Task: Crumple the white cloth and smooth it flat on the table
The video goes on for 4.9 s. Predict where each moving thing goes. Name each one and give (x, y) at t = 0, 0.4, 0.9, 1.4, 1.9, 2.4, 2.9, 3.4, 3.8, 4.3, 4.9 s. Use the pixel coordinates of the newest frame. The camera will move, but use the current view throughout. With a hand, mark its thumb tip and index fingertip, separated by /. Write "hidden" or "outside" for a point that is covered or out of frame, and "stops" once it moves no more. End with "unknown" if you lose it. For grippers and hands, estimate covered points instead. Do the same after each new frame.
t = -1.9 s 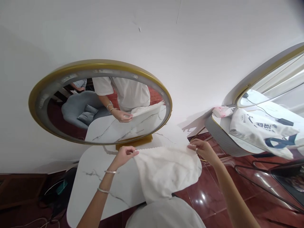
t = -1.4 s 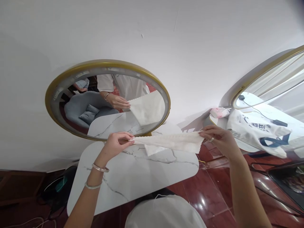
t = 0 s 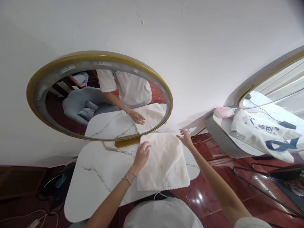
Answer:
white cloth: (163, 161) (163, 161) (163, 161) (163, 160) (169, 160) (170, 150) (171, 145) (173, 158) (173, 159) (172, 145) (177, 164)
left hand: (148, 150)/(152, 147) (151, 161)/(152, 151) (148, 159)/(145, 150) (150, 158)/(150, 151) (161, 153)/(159, 148) (167, 143)/(164, 138) (162, 132)/(160, 129) (166, 149)/(165, 139) (173, 184)/(171, 162) (173, 159)/(171, 145) (176, 195)/(178, 177)
right hand: (176, 134)/(178, 131) (175, 153)/(180, 145) (179, 153)/(183, 148) (180, 155)/(183, 146) (178, 155)/(178, 146) (175, 143)/(171, 135) (166, 131)/(167, 125) (171, 147)/(171, 139) (172, 150)/(172, 141) (169, 133)/(170, 127) (179, 162)/(181, 152)

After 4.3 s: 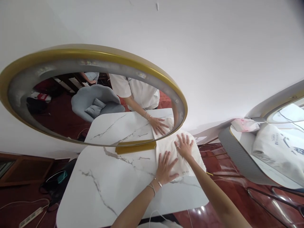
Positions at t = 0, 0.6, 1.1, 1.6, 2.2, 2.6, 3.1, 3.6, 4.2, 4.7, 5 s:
white cloth: (178, 157) (182, 182) (182, 179) (170, 175) (122, 189) (133, 186) (133, 184) (103, 193) (98, 165) (98, 166) (98, 167)
left hand: (179, 175)/(178, 159) (180, 223)/(183, 200) (178, 207)/(181, 188) (164, 200)/(165, 180) (114, 213)/(115, 194) (129, 218)/(129, 189) (124, 200)/(129, 190) (89, 213)/(97, 202) (90, 173)/(93, 166) (90, 161)/(87, 153) (92, 160)/(89, 152)
right hand: (176, 142)/(178, 135) (185, 180)/(188, 168) (185, 183)/(188, 169) (170, 166)/(174, 156) (124, 176)/(126, 169) (138, 174)/(136, 166) (140, 173)/(140, 163) (111, 179)/(111, 169) (106, 150)/(109, 146) (105, 150)/(105, 144) (104, 153)/(104, 147)

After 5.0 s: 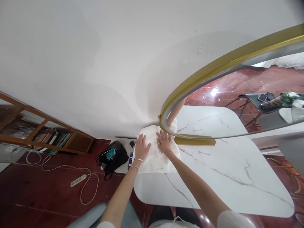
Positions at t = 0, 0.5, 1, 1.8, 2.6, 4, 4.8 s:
white cloth: (155, 151) (156, 181) (157, 155) (166, 182) (201, 181) (182, 143) (185, 127)
left hand: (150, 144)/(146, 135) (148, 182)/(147, 170) (153, 159)/(150, 149) (162, 188)/(159, 173) (182, 158)/(179, 151) (169, 133)/(164, 137) (171, 123)/(168, 122)
right hand: (158, 139)/(157, 133) (156, 171)/(157, 159) (157, 145)/(158, 139) (168, 171)/(166, 163) (217, 166)/(218, 160) (191, 144)/(184, 140) (189, 129)/(187, 128)

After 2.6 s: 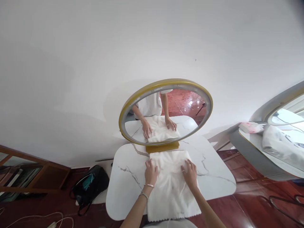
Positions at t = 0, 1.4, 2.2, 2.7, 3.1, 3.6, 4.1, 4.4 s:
white cloth: (171, 184) (151, 151) (148, 136) (144, 119) (146, 113) (181, 103) (188, 116) (184, 137)
left hand: (155, 166)/(153, 160) (137, 144)/(135, 149) (134, 135)/(132, 135) (134, 118)/(124, 111) (132, 110)/(131, 103) (177, 101)/(185, 93) (188, 116)/(197, 111) (179, 137)/(189, 136)
right hand: (183, 166)/(184, 161) (160, 150)/(153, 149) (154, 137)/(153, 137) (140, 117)/(137, 106) (139, 109)/(137, 96) (184, 101)/(187, 94) (195, 118)/(195, 115) (187, 139)/(184, 135)

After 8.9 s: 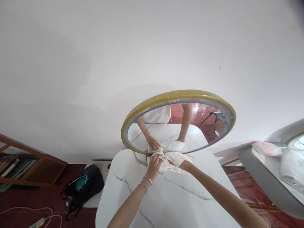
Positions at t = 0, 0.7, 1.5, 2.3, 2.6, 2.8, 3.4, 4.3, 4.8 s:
white cloth: (168, 161) (174, 163) (223, 215) (211, 187) (208, 187) (207, 184) (204, 174) (212, 199) (212, 199)
left hand: (160, 161)/(161, 161) (161, 160)/(156, 157) (192, 181)/(185, 173) (191, 173)/(199, 167) (196, 172)/(194, 162) (197, 168)/(194, 157) (197, 156)/(192, 151) (216, 220)/(222, 208) outside/(222, 206)

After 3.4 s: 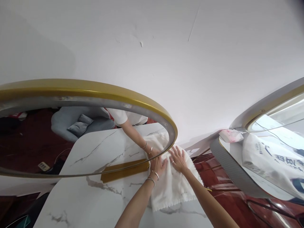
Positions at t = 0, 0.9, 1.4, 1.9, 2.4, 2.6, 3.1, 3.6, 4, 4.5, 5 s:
white cloth: (173, 180) (178, 212) (178, 212) (176, 184) (182, 211) (181, 214) (170, 207) (134, 227) outside (142, 225) outside
left hand: (166, 160)/(162, 154) outside/(186, 223) outside/(186, 221) (178, 202)/(176, 181) outside/(184, 224) outside outside/(168, 211) outside outside outside outside
right hand: (171, 156)/(168, 150) (176, 191)/(175, 178) (176, 183)/(175, 172) (172, 167)/(171, 157) (187, 214)/(187, 198) outside/(190, 210) (170, 188)/(172, 175) (137, 201)/(137, 187) (122, 207)/(120, 193) (144, 204)/(147, 188) outside/(94, 215)

